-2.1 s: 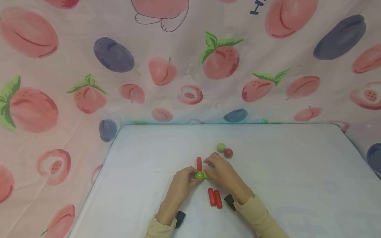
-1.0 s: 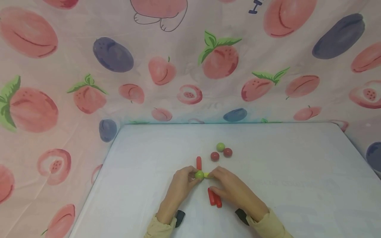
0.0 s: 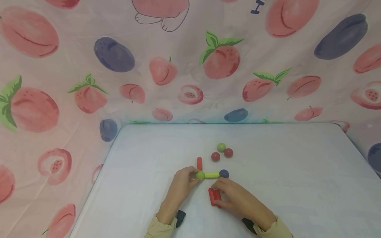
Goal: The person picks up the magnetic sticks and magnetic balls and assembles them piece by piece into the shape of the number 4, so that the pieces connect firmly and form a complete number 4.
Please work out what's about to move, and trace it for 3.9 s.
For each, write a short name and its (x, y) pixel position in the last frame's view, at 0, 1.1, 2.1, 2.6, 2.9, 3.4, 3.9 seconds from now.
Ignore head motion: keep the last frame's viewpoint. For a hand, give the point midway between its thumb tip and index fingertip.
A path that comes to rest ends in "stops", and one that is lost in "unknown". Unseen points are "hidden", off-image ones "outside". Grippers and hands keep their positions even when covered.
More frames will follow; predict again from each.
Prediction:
red magnetic stick: (217, 196) (218, 198) (220, 183) (222, 173) (224, 170) (224, 168) (225, 167)
right hand: (214, 197) (217, 201) (219, 185) (222, 176) (223, 173) (225, 170) (225, 169)

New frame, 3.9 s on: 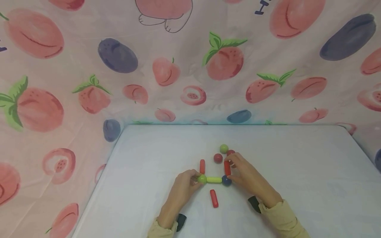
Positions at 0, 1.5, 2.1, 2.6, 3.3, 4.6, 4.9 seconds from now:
right hand: (227, 170) (226, 170) (226, 169) (226, 170) (226, 171) (217, 162) (217, 161)

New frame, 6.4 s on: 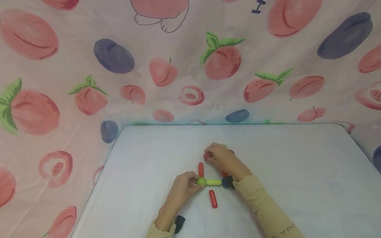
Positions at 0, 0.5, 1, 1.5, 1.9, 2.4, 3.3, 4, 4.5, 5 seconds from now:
red magnetic ball: (208, 157) (204, 157) (202, 159) stops
left hand: (203, 183) (203, 184) (203, 184) (203, 185) (203, 183) (203, 182) (216, 181) (224, 183) (227, 183) (229, 184)
right hand: (206, 157) (203, 157) (201, 158) (200, 158) (201, 158) (203, 158) (219, 153) (230, 156) stops

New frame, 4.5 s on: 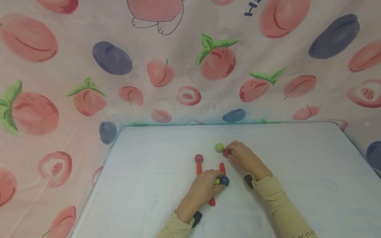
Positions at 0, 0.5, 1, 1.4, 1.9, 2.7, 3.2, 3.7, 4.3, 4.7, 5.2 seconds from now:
red magnetic ball: (227, 153) (227, 153) (226, 155) (225, 156) (223, 158) (222, 158) (220, 157) (217, 155) stops
magnetic stick and ball frame: (217, 181) (217, 181) (218, 182) (218, 181) (217, 181) (216, 180) (215, 180) (212, 178) stops
right hand: (227, 154) (226, 154) (226, 155) (223, 157) (222, 158) (221, 158) (220, 157) (223, 160) (221, 175) (220, 185) (216, 193)

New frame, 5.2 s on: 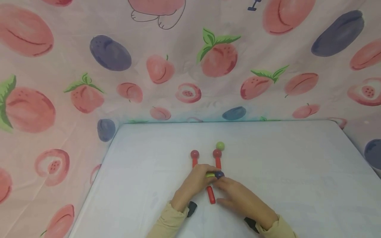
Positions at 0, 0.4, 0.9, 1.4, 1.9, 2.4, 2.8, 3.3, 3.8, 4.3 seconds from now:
red magnetic stick: (211, 195) (211, 195) (211, 195) (211, 195) (213, 194) (218, 191) (220, 190) stops
right hand: (216, 192) (213, 194) (211, 194) (211, 193) (213, 193) (218, 190) (221, 190) (223, 190) stops

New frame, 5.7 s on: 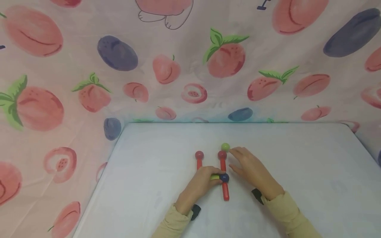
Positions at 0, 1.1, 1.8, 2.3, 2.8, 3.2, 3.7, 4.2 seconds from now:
green magnetic ball: (226, 147) (226, 147) (225, 147) (225, 148) (227, 149) (229, 151) (230, 155) (231, 159)
right hand: (231, 159) (228, 146) (225, 148) (225, 149) (227, 150) (229, 152) (230, 156) (232, 161)

